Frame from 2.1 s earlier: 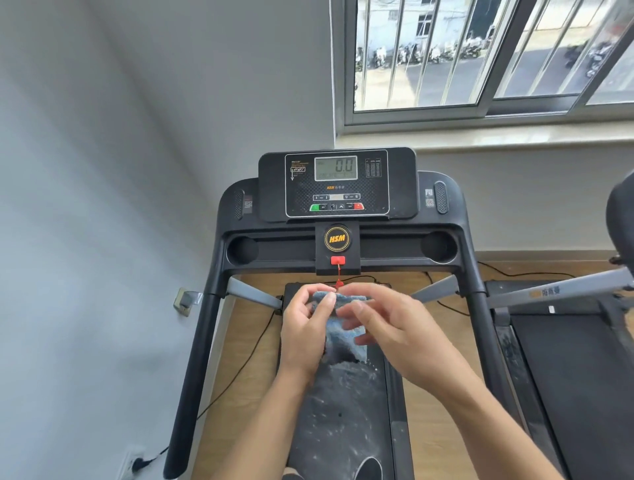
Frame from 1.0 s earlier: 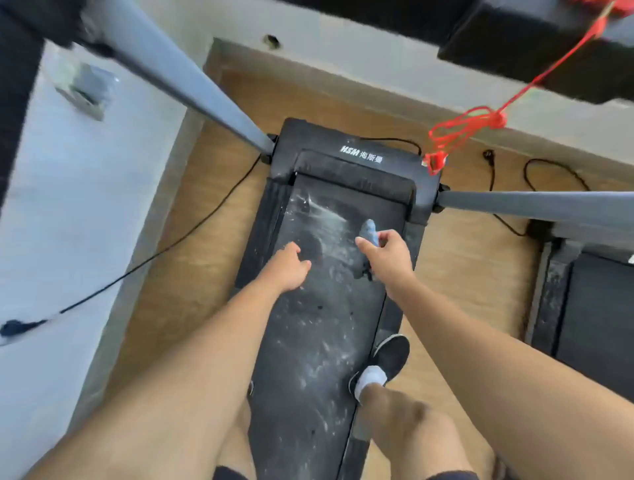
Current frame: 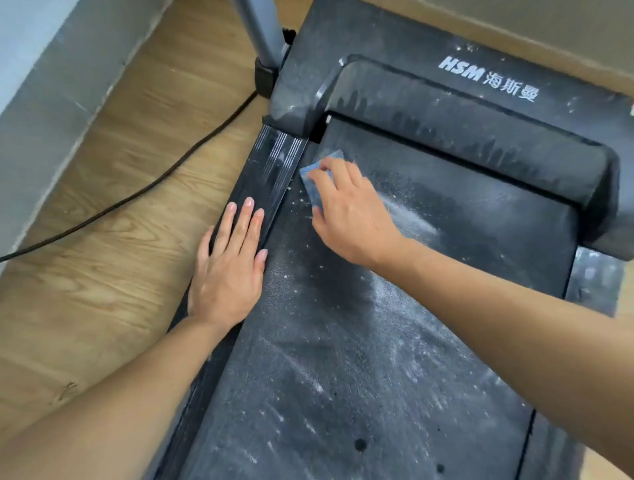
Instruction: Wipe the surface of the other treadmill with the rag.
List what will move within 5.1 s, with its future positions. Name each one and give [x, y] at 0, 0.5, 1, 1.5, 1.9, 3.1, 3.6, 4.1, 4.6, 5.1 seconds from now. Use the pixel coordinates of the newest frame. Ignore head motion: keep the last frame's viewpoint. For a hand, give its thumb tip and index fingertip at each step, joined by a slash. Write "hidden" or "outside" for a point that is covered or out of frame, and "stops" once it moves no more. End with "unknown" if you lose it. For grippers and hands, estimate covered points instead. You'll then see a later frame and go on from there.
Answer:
blue-gray striped rag: [321, 178] [328, 146] [309, 210] [303, 232] [365, 163] [346, 262] [394, 224] [419, 216] [457, 184] [478, 173]
left hand: [261, 249]/[253, 209] [262, 248]/[255, 210] [263, 247]/[257, 208] [263, 248]/[256, 210] [263, 248]/[257, 210] [263, 248]/[256, 210] [263, 249]/[257, 210] [265, 249]/[258, 212] [288, 248]/[261, 211] [289, 249]/[258, 212]
right hand: [324, 209]/[321, 182] [330, 166]/[334, 128] [310, 256]/[297, 214] [307, 289]/[295, 235] [346, 229]/[354, 162] [350, 342]/[338, 264] [377, 305]/[383, 230] [393, 300]/[406, 220] [410, 247]/[437, 182] [444, 234]/[474, 173]

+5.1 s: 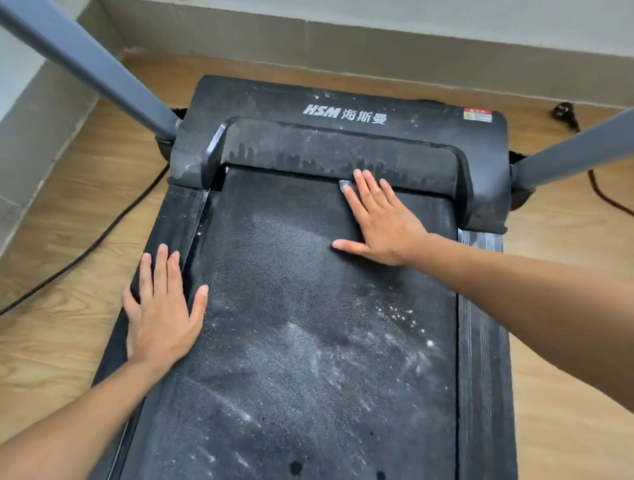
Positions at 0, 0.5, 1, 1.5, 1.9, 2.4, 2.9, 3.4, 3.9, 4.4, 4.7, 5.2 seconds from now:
blue-gray striped rag: [351, 187] [359, 264] [377, 313] [407, 307] [436, 211] [418, 328] [405, 279] [403, 332] [427, 231] [430, 222] [432, 211] [349, 205]
left hand: [201, 286]/[170, 259] [202, 284]/[171, 257] [202, 284]/[172, 257] [199, 286]/[168, 258] [201, 285]/[170, 257] [201, 285]/[170, 256] [200, 288]/[170, 259] [203, 287]/[174, 259] [189, 289]/[171, 257] [188, 297]/[172, 263] [188, 270]/[172, 238] [189, 266]/[177, 232]
right hand: [336, 244]/[353, 188] [330, 332]/[350, 267] [353, 393]/[371, 319] [363, 381]/[395, 312] [382, 244]/[423, 208] [372, 401]/[405, 333] [392, 321]/[395, 285] [413, 319]/[417, 312] [431, 268]/[432, 249] [391, 247]/[414, 213] [411, 222]/[441, 200] [286, 187]/[343, 183]

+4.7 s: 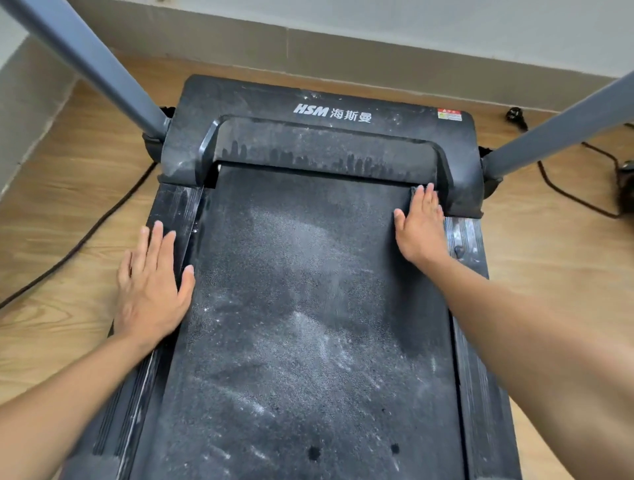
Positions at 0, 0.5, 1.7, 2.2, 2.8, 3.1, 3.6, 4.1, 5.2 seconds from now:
blue-gray striped rag: [418, 199] [343, 197] [232, 191] [425, 212] [244, 213] [427, 224] [209, 231] [327, 233] [221, 242]
left hand: [187, 266]/[166, 235] [189, 263]/[172, 229] [178, 263]/[171, 230] [187, 264]/[179, 230] [187, 265]/[179, 228] [185, 267]/[186, 230] [182, 268]/[166, 229] [188, 271]/[131, 233] [126, 241]/[147, 250]
right hand: [400, 210]/[425, 189] [281, 182]/[335, 176] [180, 214]/[214, 182] [384, 228]/[425, 210] [211, 264]/[240, 215] [386, 244]/[427, 224] [179, 275]/[195, 238] [295, 252]/[306, 227] [169, 263]/[193, 226]

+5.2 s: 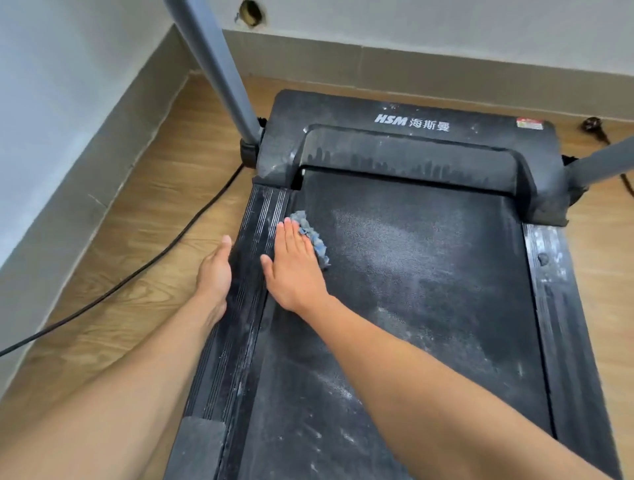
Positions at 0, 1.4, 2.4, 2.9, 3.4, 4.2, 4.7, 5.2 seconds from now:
blue-gray striped rag: [309, 239] [432, 243] [300, 253] [507, 284] [285, 273] [354, 281] [282, 311] [277, 275]
left hand: [230, 233]/[240, 244] [278, 267]/[231, 278] [235, 271]/[229, 277] [237, 267]/[226, 277] [237, 264]/[228, 275] [236, 249]/[228, 268] [223, 320]/[253, 275] [262, 278]/[252, 271]
right hand: [265, 255]/[284, 223] [399, 258]/[403, 230] [263, 280]/[284, 246] [477, 300]/[508, 276] [242, 321]/[276, 277] [308, 309]/[347, 277] [297, 316]/[299, 288] [283, 275]/[281, 262]

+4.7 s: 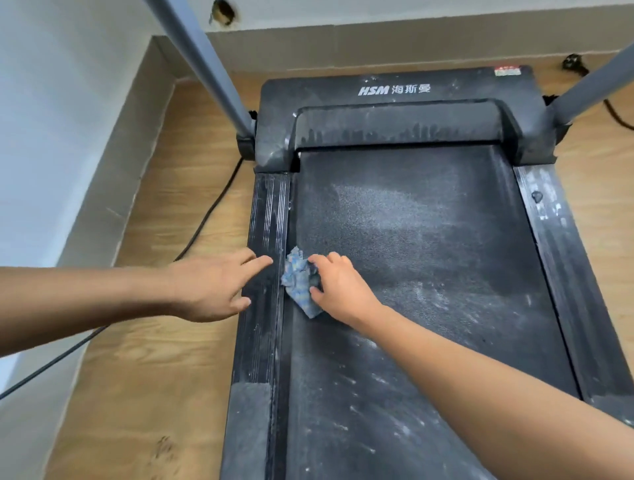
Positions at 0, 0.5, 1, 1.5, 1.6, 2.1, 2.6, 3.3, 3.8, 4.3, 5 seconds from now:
blue-gray striped rag: [301, 282] [291, 247] [301, 239] [272, 218] [265, 228] [266, 229] [280, 227] [301, 249] [317, 257] [317, 238] [304, 305]
left hand: [251, 293]/[270, 251] [279, 251]/[268, 247] [301, 269]/[290, 244] [233, 194]/[242, 198] [227, 192]/[235, 195] [230, 184]/[239, 184] [277, 231]/[274, 214] [279, 248]/[273, 245] [278, 303]/[244, 295] [274, 304]/[238, 294] [268, 305]/[241, 292]
right hand: [315, 285]/[313, 260] [297, 245]/[293, 236] [297, 224]/[290, 226] [289, 250]/[288, 246] [283, 282]/[292, 272] [273, 235]/[272, 233] [283, 217]/[273, 217] [299, 240]/[310, 238] [303, 274]/[310, 243] [286, 257]/[306, 227] [306, 311]/[307, 290]

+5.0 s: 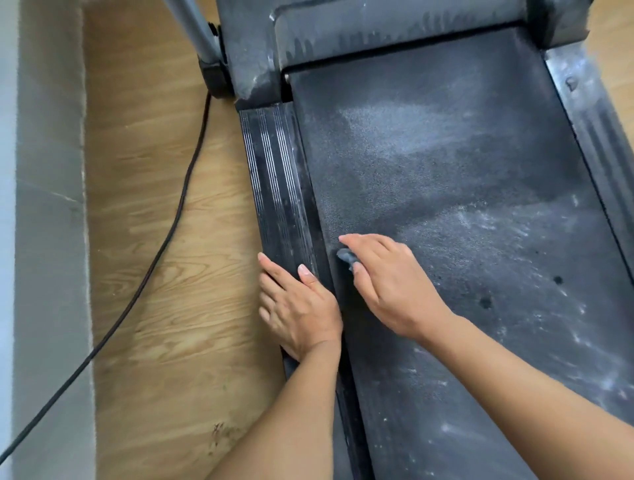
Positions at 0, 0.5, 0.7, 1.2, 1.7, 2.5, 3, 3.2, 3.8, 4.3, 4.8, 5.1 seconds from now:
blue-gray striped rag: [348, 258] [354, 284] [369, 232] [386, 178] [348, 192] [342, 192] [374, 312] [370, 182] [396, 220] [456, 325] [440, 197] [482, 269]
left hand: [301, 268]/[263, 261] [306, 269]/[263, 263] [306, 272]/[260, 263] [305, 272]/[262, 262] [305, 270]/[262, 260] [264, 268]/[267, 279] [265, 269]/[267, 280] [268, 264]/[269, 276] [310, 262]/[271, 240] [308, 262]/[271, 238] [308, 262]/[284, 234] [324, 260]/[297, 230]
right hand: [355, 264]/[344, 241] [352, 271]/[356, 262] [377, 229]/[383, 224] [383, 177]/[393, 174] [322, 215]/[332, 180] [317, 209]/[328, 173] [348, 343]/[355, 294] [342, 199]/[358, 163] [357, 244]/[380, 201] [427, 381]/[430, 319] [395, 228]/[422, 180] [434, 296]/[461, 247]

